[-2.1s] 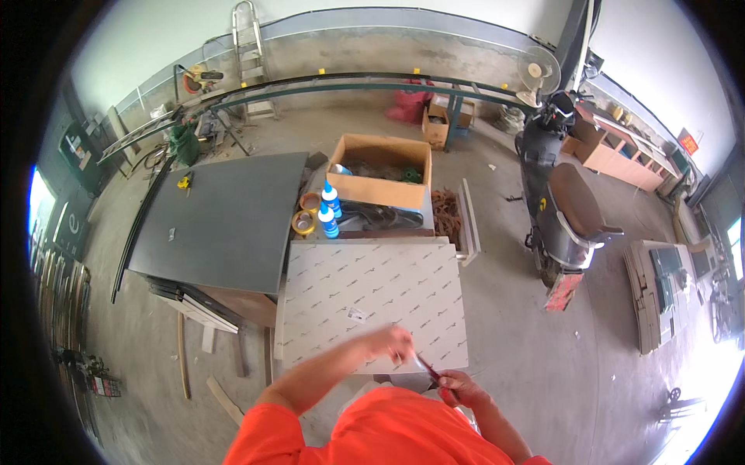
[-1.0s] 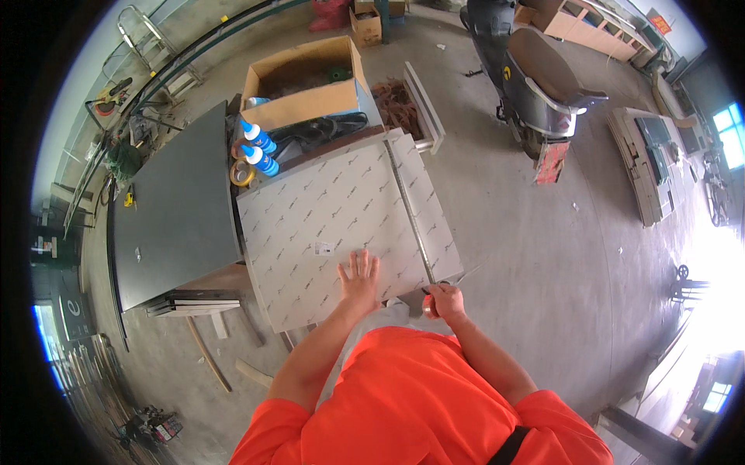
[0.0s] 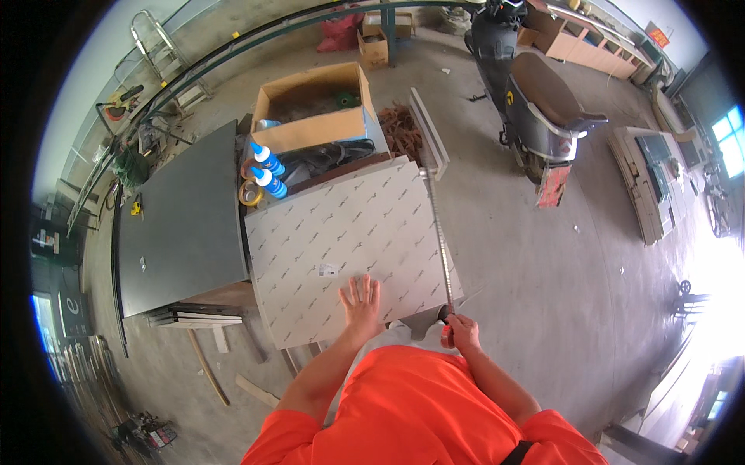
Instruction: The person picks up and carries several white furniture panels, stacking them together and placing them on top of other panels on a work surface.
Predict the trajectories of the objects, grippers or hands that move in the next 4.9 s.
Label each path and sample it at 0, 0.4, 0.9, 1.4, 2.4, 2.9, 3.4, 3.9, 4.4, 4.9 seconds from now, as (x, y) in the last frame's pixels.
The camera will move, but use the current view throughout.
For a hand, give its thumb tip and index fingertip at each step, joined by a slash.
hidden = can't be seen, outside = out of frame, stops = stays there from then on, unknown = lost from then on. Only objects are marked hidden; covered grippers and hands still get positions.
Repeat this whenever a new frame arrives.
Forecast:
red and black tape measure: (448, 335) (445, 314) (424, 283) (312, 167) hidden hidden hidden hidden hidden hidden
white panel with printed film: (346, 253) (339, 250) (315, 273) stops
white panel with printed film: hidden hidden hidden outside outside outside outside (409, 458) outside outside
left hand: (379, 326)/(373, 282) (373, 319)/(362, 277) (362, 345)/(343, 334) (431, 364)/(417, 369) outside outside (484, 463)/(486, 446) outside outside outside
right hand: (450, 315)/(447, 325) (448, 296)/(445, 301) (415, 258)/(424, 276) (333, 182)/(340, 194) (338, 414)/(344, 402) (317, 450)/(333, 446) (302, 454)/(315, 443) (299, 456)/(313, 445) outside (270, 462)/(280, 458)

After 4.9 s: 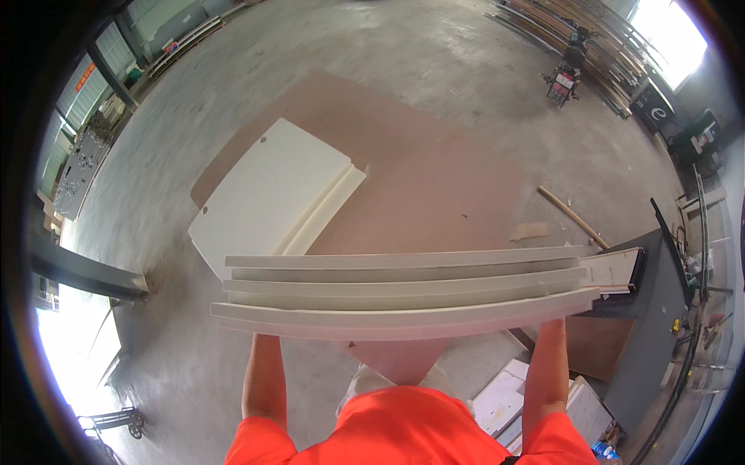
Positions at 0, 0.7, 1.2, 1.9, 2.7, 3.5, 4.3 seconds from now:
white panel with printed film: (407, 323) (376, 341) (394, 222) (681, 51) hidden (720, 304) outside
white panel with printed film: hidden hidden (389, 333) (429, 362) (390, 386) (316, 274) (403, 269)
bundle of white panels with hinge holes: (407, 286) (382, 301) (407, 311) (436, 322) (402, 341) (330, 206) (427, 191)
left hand: (246, 288)/(270, 274) (212, 329)/(243, 280) (242, 313)/(258, 255) (280, 326)/(282, 320) (231, 335)/(234, 322) (241, 253)/(229, 199) (348, 229)/(348, 166)
right hand: (560, 269)/(541, 262) (414, 326)/(454, 300) (623, 208)/(710, 233) unknown

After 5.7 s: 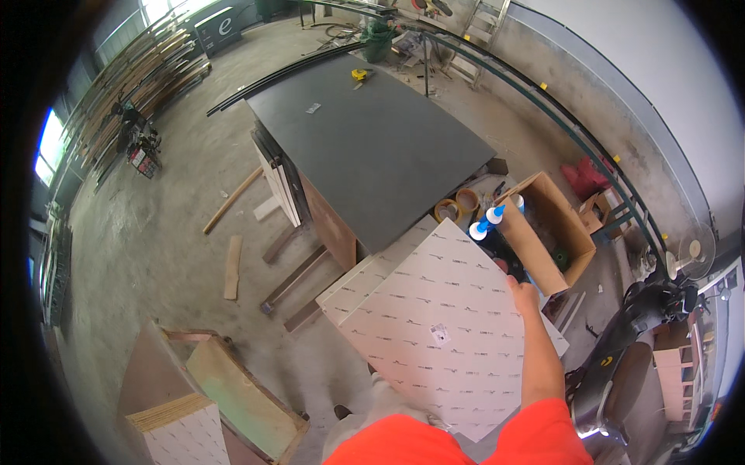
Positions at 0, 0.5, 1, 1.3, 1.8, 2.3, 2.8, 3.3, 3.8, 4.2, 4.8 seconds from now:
white panel with printed film: (448, 325) (441, 330) (440, 330) (441, 330) (442, 328) (439, 331) (452, 323) (447, 330) (443, 327) (426, 330) (341, 406)
white panel with printed film: (189, 442) (194, 451) outside outside outside outside outside outside outside outside (192, 461)
bundle of white panels with hinge holes: (169, 413) (173, 416) (169, 417) (172, 416) (177, 419) (174, 415) (170, 414) (169, 414) (169, 409) (170, 409) (155, 454)
right hand: (507, 277)/(517, 297) (495, 296)/(511, 294) (496, 291)/(512, 295) (437, 324)/(455, 303) (354, 330)/(348, 305) (402, 294)/(422, 272) (478, 274)/(487, 274) (481, 296)/(507, 284) (519, 363)/(513, 371) (515, 357)/(511, 364) (454, 333)/(470, 327)

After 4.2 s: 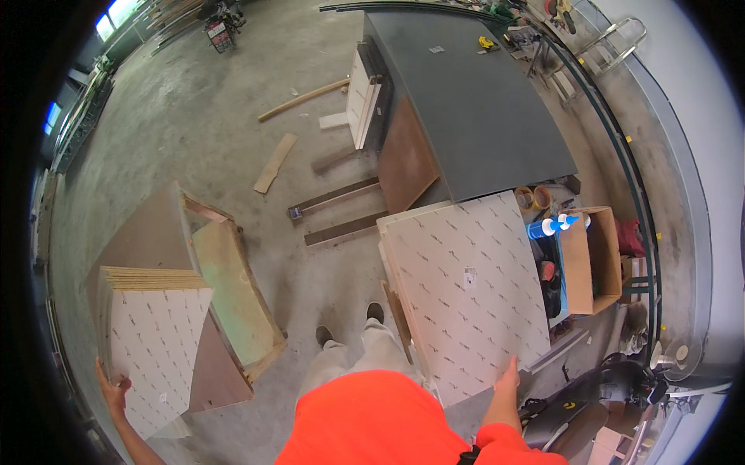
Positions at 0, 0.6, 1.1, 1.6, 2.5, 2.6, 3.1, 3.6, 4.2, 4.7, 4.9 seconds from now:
white panel with printed film: (468, 291) (412, 328) (412, 328) (412, 328) (412, 328) (412, 328) hidden hidden hidden hidden hidden
white panel with printed film: (157, 355) (156, 346) (153, 365) (148, 388) (164, 402) (170, 401) (328, 404) (486, 311) (475, 296) (468, 294) (464, 288)
bundle of white panels with hinge holes: (154, 279) (118, 326) (123, 355) (126, 371) (135, 371) (145, 370) (156, 358) (163, 339) (154, 335) (153, 323) (148, 318)
left hand: (123, 384)/(98, 356) (137, 370)/(104, 352) (144, 369)/(105, 353) (133, 388)/(110, 367) (140, 383)/(110, 357) (139, 384)/(110, 358) (131, 381)/(105, 360) (133, 386)/(106, 362) (130, 391)/(104, 365) (129, 392)/(104, 373) (129, 393)/(114, 377)
right hand: (516, 354)/(507, 360) (480, 306)/(495, 308) (138, 269)/(146, 232) (126, 331)/(108, 308) (161, 419)/(152, 403) (164, 424)/(156, 410) (311, 448)/(394, 449) (571, 287)/(575, 304) (542, 272)/(549, 278) (483, 380)/(492, 388) (479, 375)/(486, 380)

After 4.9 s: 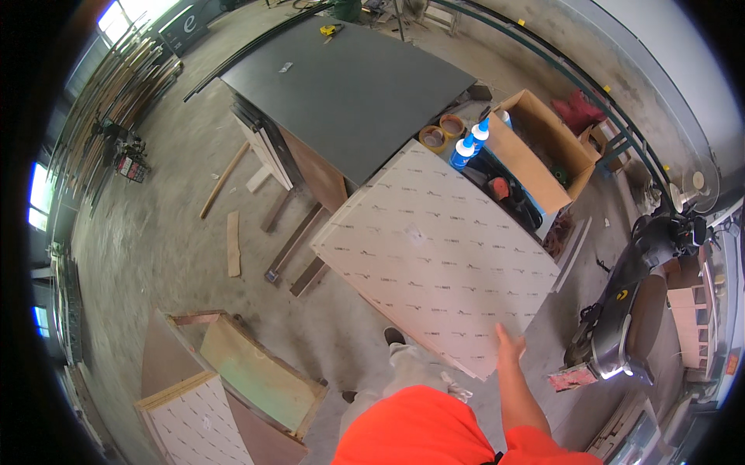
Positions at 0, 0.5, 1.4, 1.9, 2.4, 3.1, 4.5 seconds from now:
bundle of white panels with hinge holes: (196, 427) (196, 426) (196, 426) (196, 427) (210, 443) outside outside
right hand: (498, 326)/(511, 326) (493, 320)/(509, 325) (494, 318)/(510, 325) (495, 318)/(509, 325) (433, 301)/(454, 282) outside (159, 382)/(148, 365)

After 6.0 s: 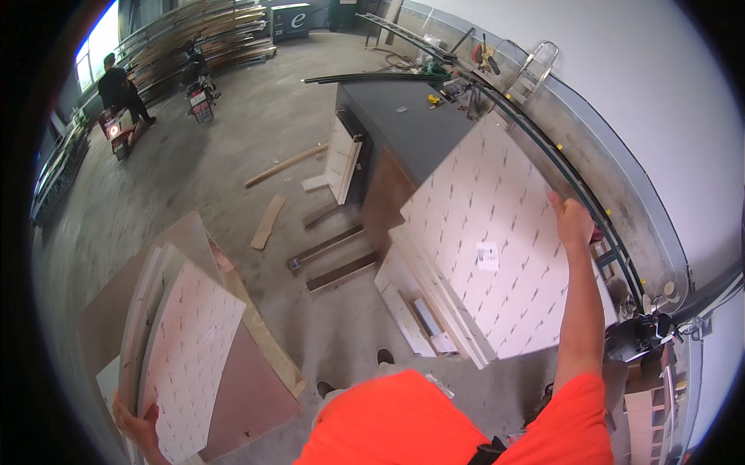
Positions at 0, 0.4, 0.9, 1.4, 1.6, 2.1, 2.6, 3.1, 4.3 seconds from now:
white panel with printed film: (495, 238) (493, 264) (472, 281) (465, 262) (475, 255) hidden hidden hidden hidden
white panel with printed film: hidden hidden hidden hidden (140, 325) (139, 372) (156, 401) (130, 354) (461, 221)
bundle of white panels with hinge holes: (189, 355) (181, 366) (179, 366) (178, 390) (190, 358) (186, 388) (189, 431) (238, 432) (223, 351)
left hand: (149, 408)/(113, 389) (142, 415)/(109, 395) (144, 415)/(116, 400) (150, 435)/(116, 416) (164, 419)/(119, 400) (177, 412)/(146, 403) (219, 432)/(197, 422) (302, 438)/(283, 433) (407, 293)/(415, 297)
right hand: (549, 193)/(564, 214) (548, 222)/(555, 243) (525, 244)/(529, 261) (448, 316)/(460, 279) (445, 313)/(455, 277) (158, 346)/(134, 309) (151, 385)/(143, 359) (126, 313)/(122, 275) (508, 174)/(544, 179)

